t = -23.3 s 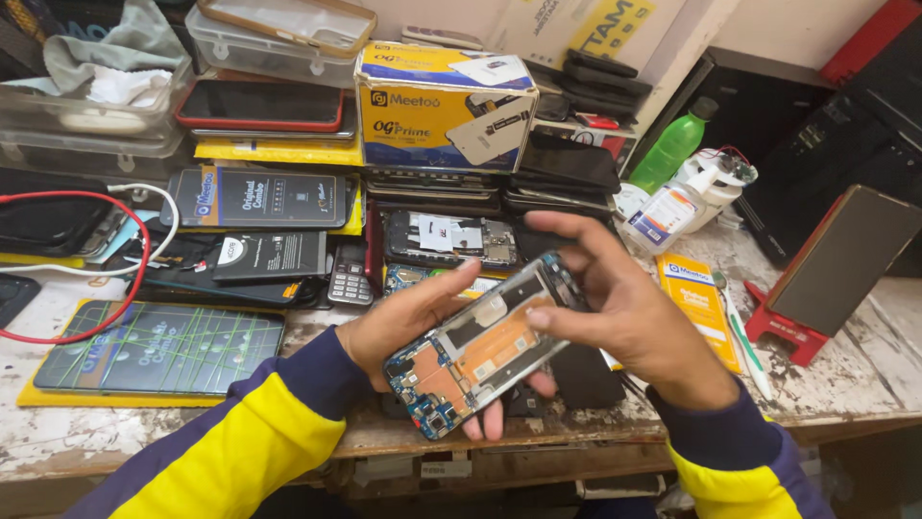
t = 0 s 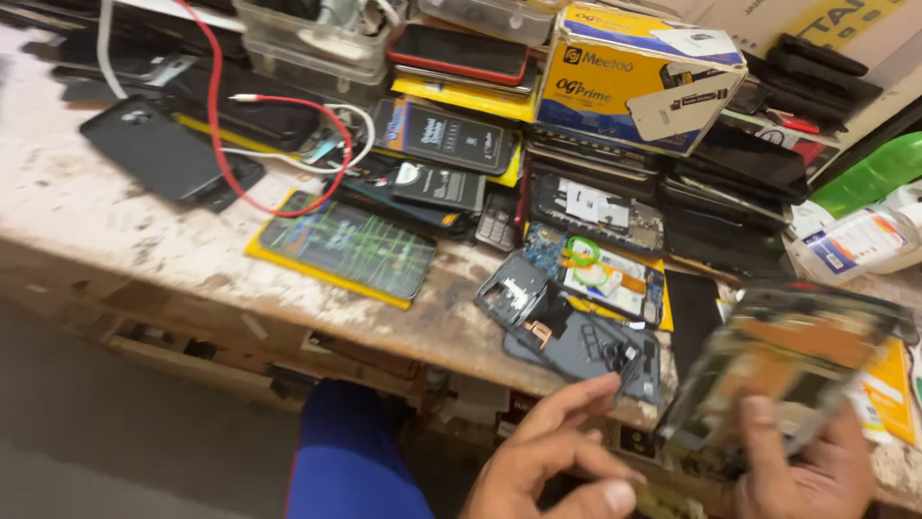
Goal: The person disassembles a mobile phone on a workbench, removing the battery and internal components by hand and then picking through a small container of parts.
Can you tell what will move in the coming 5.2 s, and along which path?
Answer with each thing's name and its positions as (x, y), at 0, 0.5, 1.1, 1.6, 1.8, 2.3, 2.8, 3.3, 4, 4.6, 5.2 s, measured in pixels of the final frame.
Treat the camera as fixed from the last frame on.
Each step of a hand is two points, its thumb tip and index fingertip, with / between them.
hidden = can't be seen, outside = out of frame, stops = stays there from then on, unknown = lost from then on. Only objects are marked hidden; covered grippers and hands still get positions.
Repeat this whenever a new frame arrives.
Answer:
opened phone chassis with copper foil and blue circuit board: hidden outside outside outside outside outside outside outside outside (575, 458) (469, 368)
small thin olive metal blade: (663, 499) outside outside outside outside outside outside outside outside (550, 474) (444, 384)
left hand: (614, 492)/(620, 491) outside outside outside/(560, 482) outside/(581, 506) outside/(577, 514) outside outside outside (519, 420)/(560, 394) (409, 319)/(462, 314)

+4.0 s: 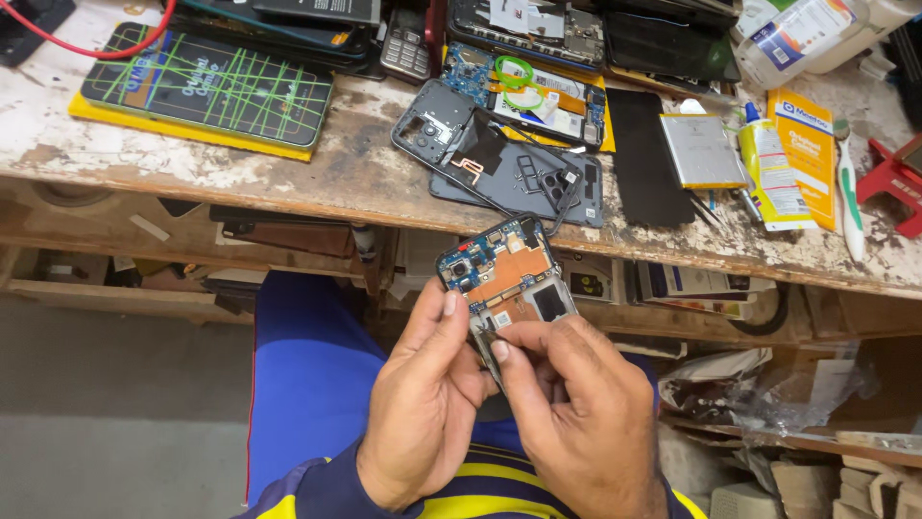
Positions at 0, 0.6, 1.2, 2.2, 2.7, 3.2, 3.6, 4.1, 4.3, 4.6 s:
opened phone chassis with copper foil and blue circuit board: (516, 313) (463, 159) (316, 93) (313, 102) (320, 101) (319, 91) (321, 96) (318, 103) (323, 107) (323, 110)
small thin olive metal blade: (490, 336) (437, 185) (290, 124) (343, 180) (363, 179) (300, 126) (298, 130) (355, 197) (362, 209) (375, 203)
left hand: (448, 298)/(488, 267) (384, 121)/(434, 83) (212, 31)/(290, 14) (204, 37)/(282, 14) (209, 33)/(289, 17) (219, 38)/(285, 18) (216, 38)/(281, 17) (205, 39)/(275, 17) (207, 39)/(278, 16) (212, 41)/(283, 20)
right hand: (507, 349)/(512, 337) (454, 196)/(461, 180) (303, 130)/(311, 116) (354, 190)/(355, 178) (377, 180)/(380, 173) (313, 129)/(323, 122) (313, 136)/(321, 127) (366, 202)/(366, 191) (377, 212)/(377, 202) (391, 204)/(395, 194)

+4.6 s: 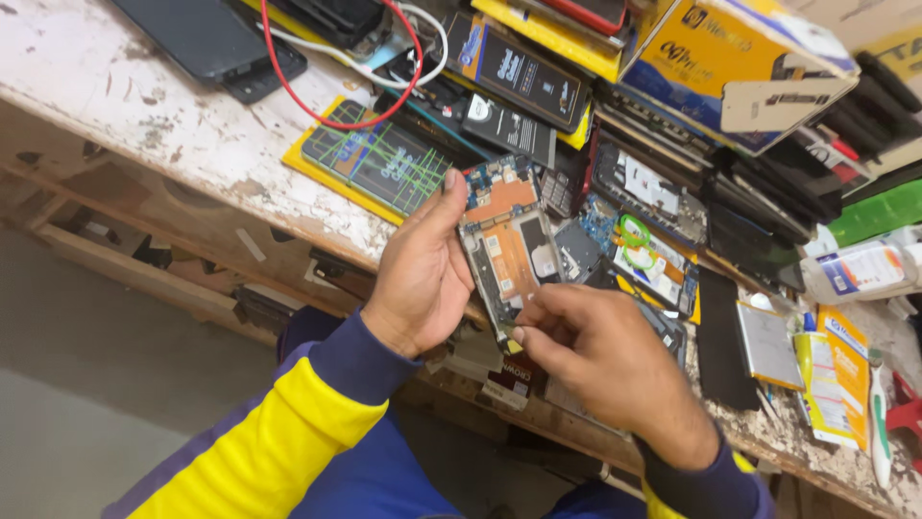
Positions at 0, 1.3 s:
opened phone chassis with copper foil and blue circuit board: (511, 251) (494, 294)
small thin olive metal blade: (511, 329) (589, 301)
left hand: (449, 174)/(507, 174) (460, 217)/(484, 172)
right hand: (528, 336)/(530, 326) (588, 314)/(590, 307)

